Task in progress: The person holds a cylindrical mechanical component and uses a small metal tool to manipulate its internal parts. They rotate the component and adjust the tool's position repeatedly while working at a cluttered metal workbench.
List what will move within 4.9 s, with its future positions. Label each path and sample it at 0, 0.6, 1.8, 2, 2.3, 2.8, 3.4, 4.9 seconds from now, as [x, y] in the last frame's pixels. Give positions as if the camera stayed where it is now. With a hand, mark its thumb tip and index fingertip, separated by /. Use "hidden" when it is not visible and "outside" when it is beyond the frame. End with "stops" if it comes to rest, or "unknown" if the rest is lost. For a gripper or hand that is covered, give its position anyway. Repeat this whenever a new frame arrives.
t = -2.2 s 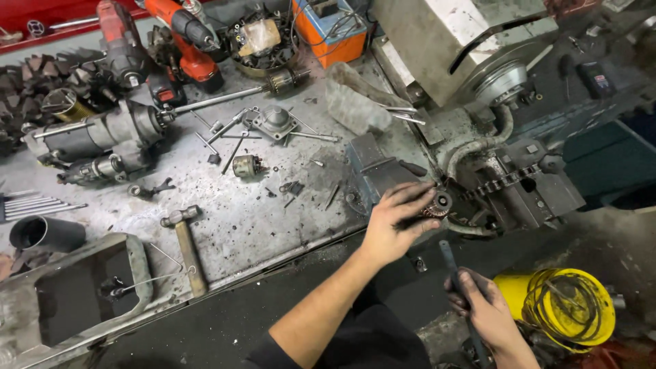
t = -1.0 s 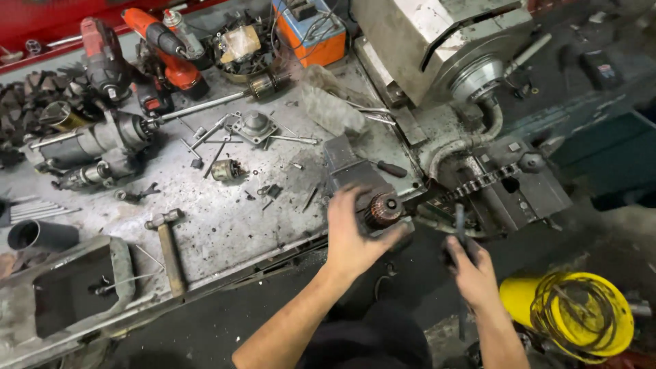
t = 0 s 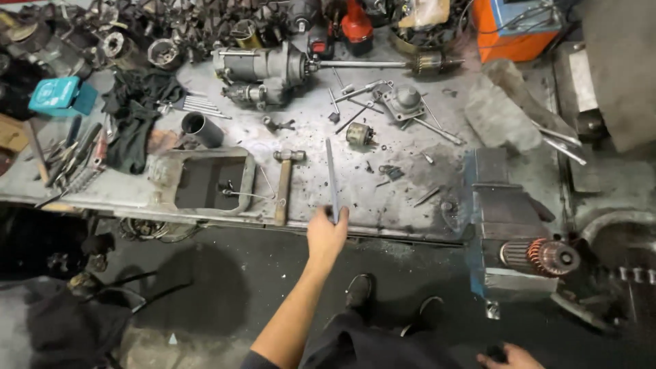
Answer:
cylindrical motor armature with copper windings: [539, 256] [546, 259] [560, 241] [558, 236] [559, 236] [547, 241] [541, 234] [541, 236]
thin blue-grey hacksaw blade: [333, 187] [377, 191] [377, 191] [377, 191] [377, 191] [377, 191] [377, 191] [396, 212]
steel vise handle: [492, 310] [481, 307] [526, 308] [558, 295] [499, 280] [561, 303] [491, 287] [501, 294]
left hand: [342, 210]/[332, 209] [566, 292]/[552, 231] [549, 265]/[577, 247] [541, 259]/[576, 250] [531, 256]/[573, 255] [517, 256]/[576, 270] [513, 254]/[571, 265] [373, 276]/[372, 277]
right hand: [481, 357]/[489, 353] [482, 289]/[459, 284] [444, 309]/[447, 281] [497, 301]/[496, 293] [472, 285]/[510, 287] [543, 320]/[532, 295] [504, 305]/[521, 283] [393, 242]/[415, 222]

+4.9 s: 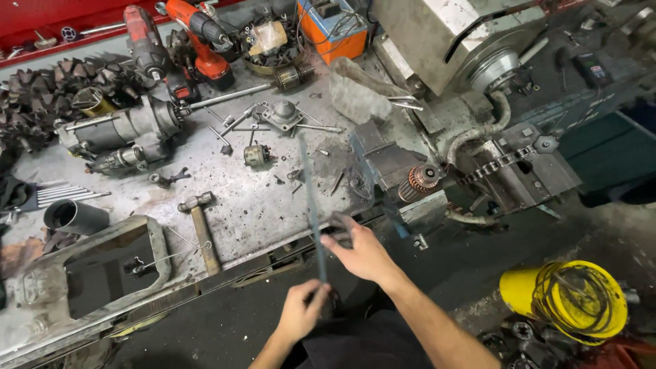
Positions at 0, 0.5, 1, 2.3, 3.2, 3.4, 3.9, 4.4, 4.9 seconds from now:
thin blue-grey hacksaw blade: [313, 210] [390, 229] [406, 197] [403, 192] [407, 192] hidden hidden hidden [410, 205]
left hand: [322, 283]/[322, 285] [387, 214]/[388, 204] [415, 193]/[406, 189] [416, 192]/[404, 192] [416, 195]/[407, 194] [416, 193]/[405, 193] [416, 194]/[415, 181] [451, 193]/[437, 179] [414, 201]/[403, 202]
right hand: [324, 240]/[334, 214] [381, 252]/[371, 259] [450, 191]/[460, 174] [410, 192]/[424, 155] [411, 194]/[426, 158] [412, 196]/[425, 160] [414, 197]/[426, 163] [413, 192]/[417, 167] [411, 195]/[425, 160]

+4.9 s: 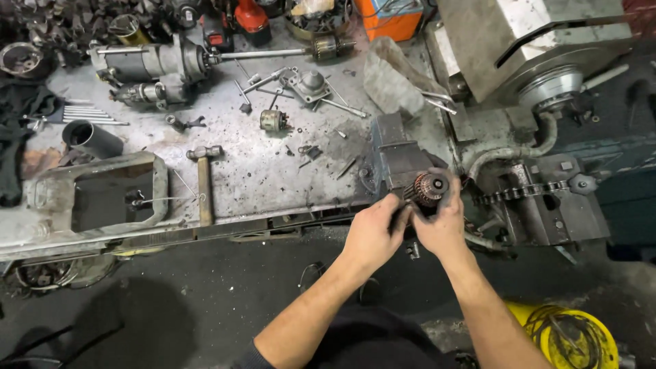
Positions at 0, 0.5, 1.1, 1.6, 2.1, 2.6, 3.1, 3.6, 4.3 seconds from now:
left hand: [409, 211]/[397, 209] [415, 210]/[404, 207] [420, 212]/[414, 206] [418, 211]/[409, 208] [423, 211]/[412, 209] [420, 220]/[413, 207] [418, 219]/[413, 206] [447, 204]/[442, 189] [434, 204]/[425, 202]
right hand: [411, 203]/[435, 170] [408, 201]/[433, 169] [414, 202]/[433, 168] [408, 206]/[434, 170] [416, 205]/[436, 169] [415, 201]/[437, 172] [419, 201]/[440, 169] [419, 204]/[436, 175] [425, 193]/[439, 166]

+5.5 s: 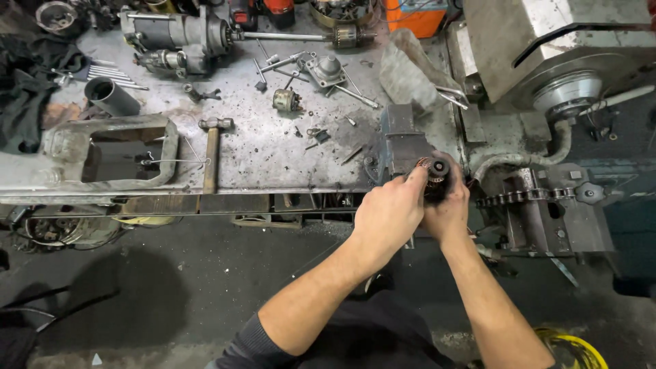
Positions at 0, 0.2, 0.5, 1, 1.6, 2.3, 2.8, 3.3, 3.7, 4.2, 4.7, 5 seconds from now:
thin blue-grey hacksaw blade: hidden hidden hidden hidden hidden hidden hidden hidden hidden [342, 266] [477, 240] [430, 217]
left hand: [422, 188]/[419, 178] [446, 173]/[440, 161] [426, 190]/[417, 189] [428, 192]/[418, 190] [416, 194]/[416, 178] [425, 195]/[415, 191] [424, 195]/[416, 190] [422, 194]/[415, 183] [440, 153]/[426, 144] [412, 207]/[406, 201] [410, 204]/[406, 188] [406, 149]/[414, 143]
right hand: [417, 180]/[439, 152] [418, 182]/[441, 153] [419, 181]/[440, 150] [416, 181]/[439, 150] [418, 181]/[438, 152] [418, 181]/[436, 150] [416, 181]/[435, 150] [421, 179]/[435, 148] [411, 179]/[433, 147] [431, 203]/[433, 187] [496, 218]/[492, 211] [424, 202]/[428, 198]

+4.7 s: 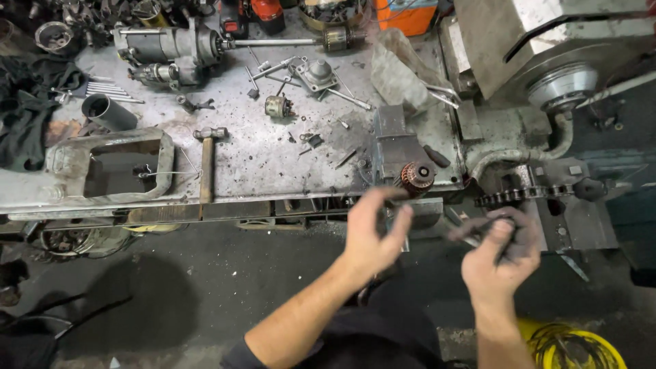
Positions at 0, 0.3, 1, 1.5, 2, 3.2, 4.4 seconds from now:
thin blue-grey hacksaw blade: [480, 244] [431, 222] [419, 215] [419, 203] [427, 206] [430, 208] [438, 206]
left hand: [410, 209]/[404, 193] [402, 154]/[411, 148] [417, 150]/[443, 161] [423, 146]/[449, 155] [421, 139]/[445, 151] [426, 139]/[446, 151] [431, 135]/[447, 150]
right hand: [498, 221]/[493, 214] [424, 206]/[428, 202] [421, 191]/[424, 200] [421, 185]/[424, 194] [429, 185]/[434, 186] [432, 180]/[439, 179] [439, 182]/[447, 174]

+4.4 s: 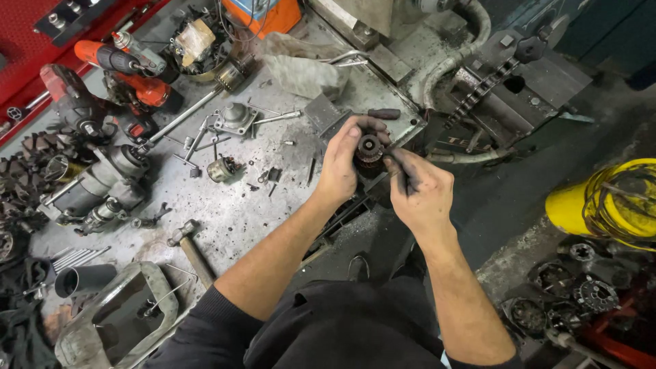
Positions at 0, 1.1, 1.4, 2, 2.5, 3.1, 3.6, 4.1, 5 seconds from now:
thin blue-grey hacksaw blade: [407, 182] [410, 176] [411, 174] [423, 165] [416, 168] [425, 159] [424, 150] [424, 142] hidden
left hand: [356, 127]/[380, 128] [356, 123]/[379, 124] [354, 124]/[377, 124] [348, 120]/[368, 124] [354, 117]/[369, 122] [349, 113]/[368, 120] [359, 109]/[370, 114] [355, 110]/[363, 115] [354, 114]/[357, 119]
right hand: [393, 161]/[394, 150] [405, 163]/[399, 144] [409, 167]/[398, 148] [402, 147]/[404, 134] [407, 158]/[401, 136] [407, 151]/[402, 130] [415, 145]/[402, 132] [402, 139]/[398, 122] [410, 137]/[397, 123]

